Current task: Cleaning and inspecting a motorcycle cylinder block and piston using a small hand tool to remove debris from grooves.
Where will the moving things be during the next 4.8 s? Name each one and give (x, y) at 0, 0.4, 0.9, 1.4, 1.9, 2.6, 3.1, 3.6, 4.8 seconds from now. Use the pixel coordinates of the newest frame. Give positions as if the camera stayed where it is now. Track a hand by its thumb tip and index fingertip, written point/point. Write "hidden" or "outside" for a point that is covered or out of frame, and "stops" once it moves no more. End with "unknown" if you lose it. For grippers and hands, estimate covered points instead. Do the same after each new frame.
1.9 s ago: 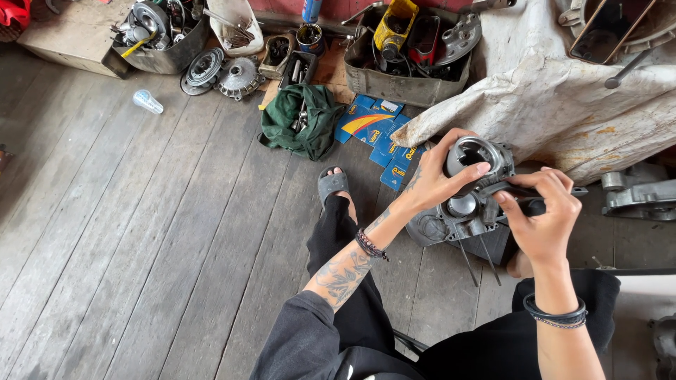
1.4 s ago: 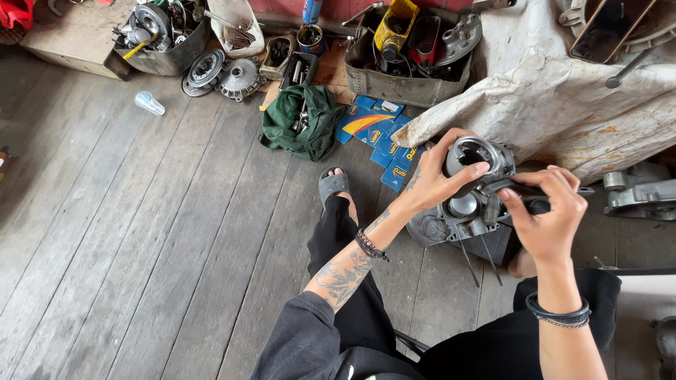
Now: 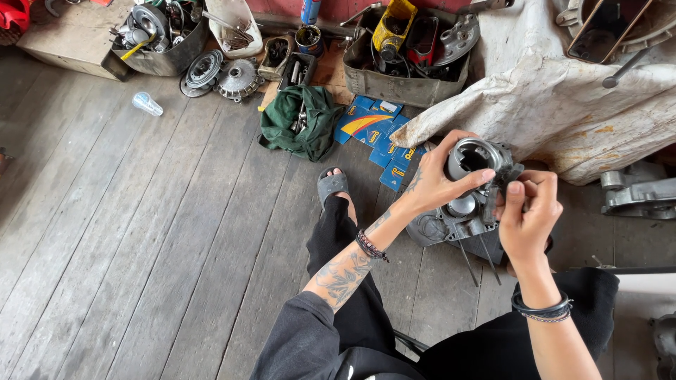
black-handled wire brush: (503, 201) (490, 213) (496, 220) (490, 221) (505, 218) (534, 196) (534, 200) (536, 206) (542, 205)
left hand: (489, 176)/(477, 143) (493, 178)/(478, 136) (493, 173)/(486, 144) (488, 169)/(487, 141) (487, 184)/(482, 149) (493, 200)/(484, 156) (489, 195)/(476, 152) (491, 199)/(479, 155) (496, 203)/(486, 160)
right hand: (514, 180)/(519, 184) (503, 184)/(505, 178) (511, 189)/(511, 199) (494, 194)/(501, 202) (515, 184)/(526, 189) (522, 176)/(522, 174) (509, 183)/(515, 180) (509, 193)/(514, 191) (514, 194)/(520, 189)

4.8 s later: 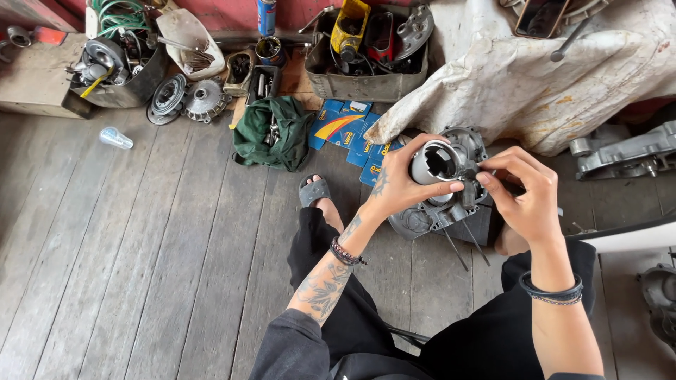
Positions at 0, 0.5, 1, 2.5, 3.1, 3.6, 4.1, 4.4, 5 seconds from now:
silver metal piston: (434, 164) (434, 167) (436, 167) (438, 170) (433, 169) (436, 169) (432, 163) (429, 165) (409, 167)
black-handled wire brush: (505, 184) (502, 188) (505, 187) (505, 185) (503, 183) (500, 182) (502, 184) (492, 182) (469, 183)
left hand: (460, 188)/(445, 148) (458, 193)/(446, 151) (457, 192)/(445, 150) (462, 198)/(450, 153) (457, 195)/(449, 148) (460, 198)/(450, 151) (457, 191)/(447, 146) (452, 190)/(443, 147) (432, 194)/(421, 149)
right hand: (478, 177)/(482, 171) (474, 188)/(477, 182) (478, 188)/(478, 184) (479, 180)/(481, 177) (479, 175)/(476, 170) (477, 179)/(478, 176) (477, 180)/(476, 179) (469, 174)/(465, 178) (446, 177)/(449, 177)

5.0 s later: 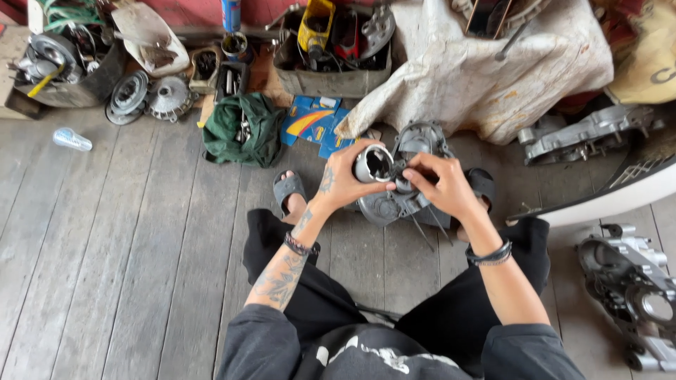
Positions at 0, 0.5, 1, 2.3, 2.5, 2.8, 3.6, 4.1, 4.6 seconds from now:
silver metal piston: (373, 165) (390, 182) (403, 172) stops
black-handled wire brush: (426, 176) (442, 178) (445, 180) (427, 191) (427, 192) (424, 195) (422, 198) stops
left hand: (395, 187)/(383, 148) (407, 202)/(403, 164) (417, 189)/(412, 152) (405, 178)/(411, 148) (407, 176)/(412, 148) (407, 171)/(412, 149) (402, 173)/(409, 151) stops
right hand: (406, 172)/(409, 172) (412, 172)/(421, 166) (439, 169)/(443, 164) (415, 185)/(417, 182) (415, 186)/(417, 184) (413, 189)/(416, 187) (410, 193)/(415, 190) (410, 199)/(416, 195) (410, 200)/(416, 195)

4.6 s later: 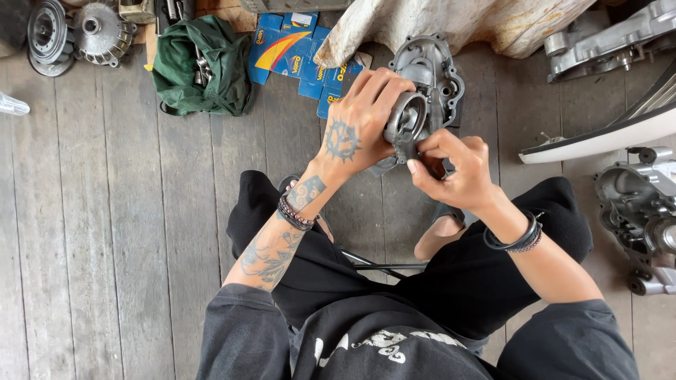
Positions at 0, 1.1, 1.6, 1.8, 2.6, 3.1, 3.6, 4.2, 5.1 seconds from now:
silver metal piston: (405, 118) (407, 122) (409, 125) (410, 127) (411, 134) stops
black-handled wire brush: (429, 161) (438, 148) (443, 146) (443, 149) (448, 148) (468, 124) (474, 124) stops
left hand: (399, 126)/(412, 89) (407, 128)/(414, 92) (409, 124)/(415, 99) (409, 125)/(415, 99) (416, 118)/(419, 106) (417, 138)/(424, 102) (415, 145)/(421, 97) (416, 148)/(423, 100) (415, 153)/(423, 104)
right hand: (413, 161)/(422, 155) (420, 145)/(430, 139) (428, 133)/(436, 134) (424, 141)/(434, 139) (429, 138)/(440, 136) (446, 121)/(455, 114) (445, 116)/(444, 106) (454, 109)/(453, 101) (449, 114)/(448, 104)

